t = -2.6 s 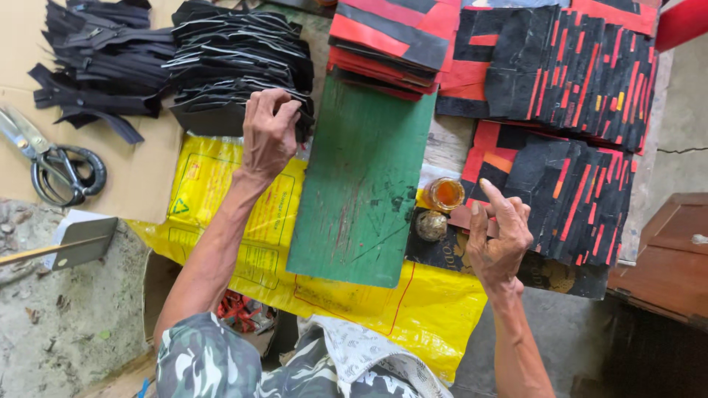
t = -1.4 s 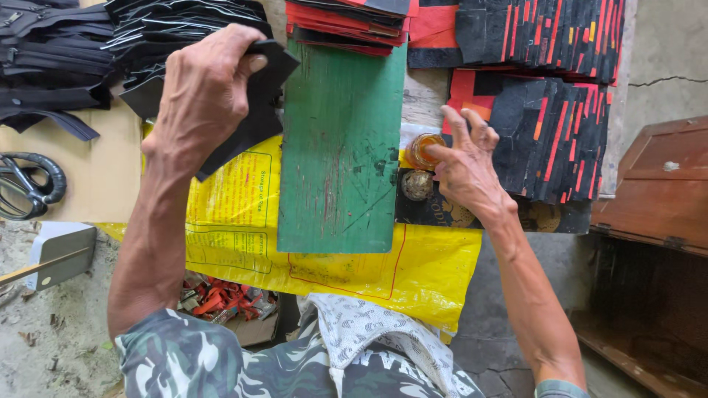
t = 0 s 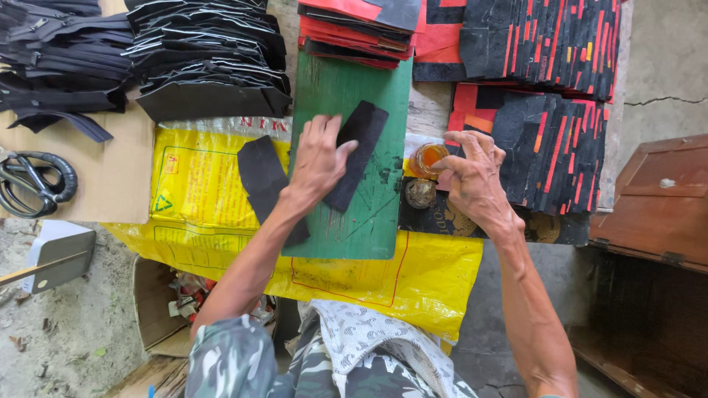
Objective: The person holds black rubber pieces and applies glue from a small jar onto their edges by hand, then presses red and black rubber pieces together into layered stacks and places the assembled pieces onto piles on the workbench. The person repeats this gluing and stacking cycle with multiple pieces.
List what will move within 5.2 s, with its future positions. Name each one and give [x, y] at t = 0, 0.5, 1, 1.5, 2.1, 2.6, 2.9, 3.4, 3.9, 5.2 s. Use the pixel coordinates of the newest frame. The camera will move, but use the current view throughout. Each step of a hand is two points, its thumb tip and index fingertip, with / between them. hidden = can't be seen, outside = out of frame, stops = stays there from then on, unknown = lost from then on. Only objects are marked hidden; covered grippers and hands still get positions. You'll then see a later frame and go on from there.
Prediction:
black rubber piece: [355, 155] [360, 163] [411, 202] [410, 198] [405, 180] [408, 187] [413, 201] [405, 170] [400, 152] [413, 120]
left hand: [351, 149]/[340, 121] [371, 153]/[363, 109] [420, 200]/[424, 149] [420, 194]/[422, 145] [413, 173]/[408, 125] [415, 178]/[412, 128] [422, 192]/[425, 143] [416, 168]/[410, 112] [401, 148]/[391, 117] [417, 172]/[417, 123]
right hand: [453, 178]/[435, 170] [456, 173]/[438, 168] [452, 163]/[465, 134] [449, 170]/[457, 142] [428, 194]/[435, 171] [448, 191]/[449, 146] [465, 174]/[469, 127] [429, 209]/[433, 170] [443, 178]/[441, 166] [429, 186]/[434, 165]

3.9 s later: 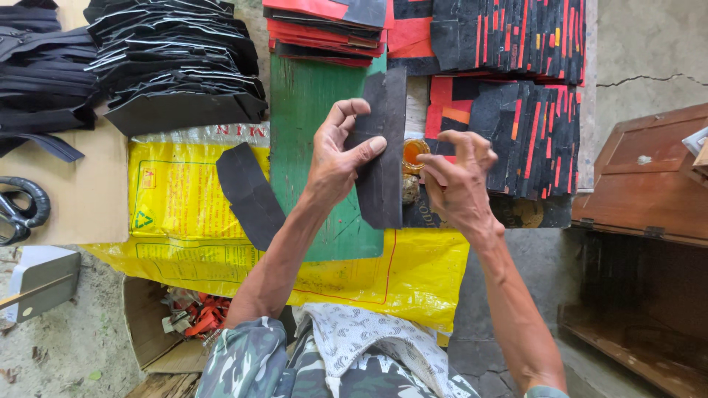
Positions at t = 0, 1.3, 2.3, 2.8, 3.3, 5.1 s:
black rubber piece: [381, 149] [390, 116] [400, 120] [434, 115] [491, 40] hidden
left hand: [381, 145]/[369, 115] [398, 168]/[394, 119] [401, 170]/[403, 122] [421, 157]/[434, 117] [456, 76]/[490, 42] unknown
right hand: [425, 172]/[423, 160] [411, 181]/[414, 160] [432, 174]/[422, 151] [468, 131]/[462, 102] outside [491, 170]/[522, 142]

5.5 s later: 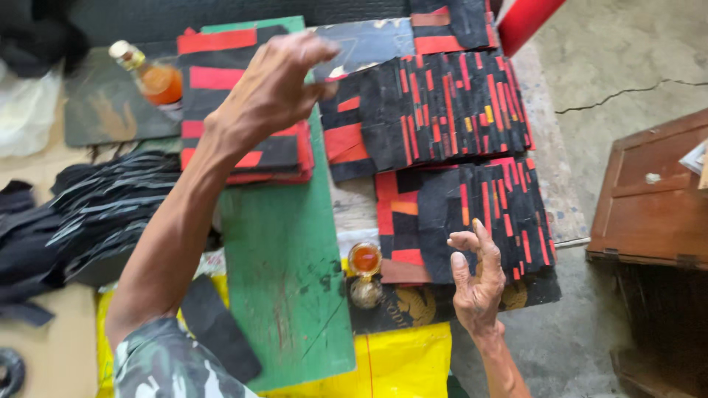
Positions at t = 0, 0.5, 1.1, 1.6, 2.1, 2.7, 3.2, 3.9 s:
red and black striped rubber panel: [227, 88] [227, 88] [236, 89] [186, 142] [243, 196] [279, 219] [269, 218] [319, 322]
left hand: [333, 92]/[335, 53] [286, 147]/[288, 118] [271, 114]/[283, 99] [185, 200]/[169, 181] [182, 236]/[224, 204] [271, 230]/[274, 202] [267, 214]/[272, 198] [317, 295]/[321, 270]
right hand: [456, 255]/[477, 223] [413, 260]/[425, 225] [340, 195]/[350, 139] [350, 205]/[366, 149] [412, 257]/[386, 243] [400, 260]/[388, 258] [398, 261]/[386, 256] [395, 250]/[397, 222]

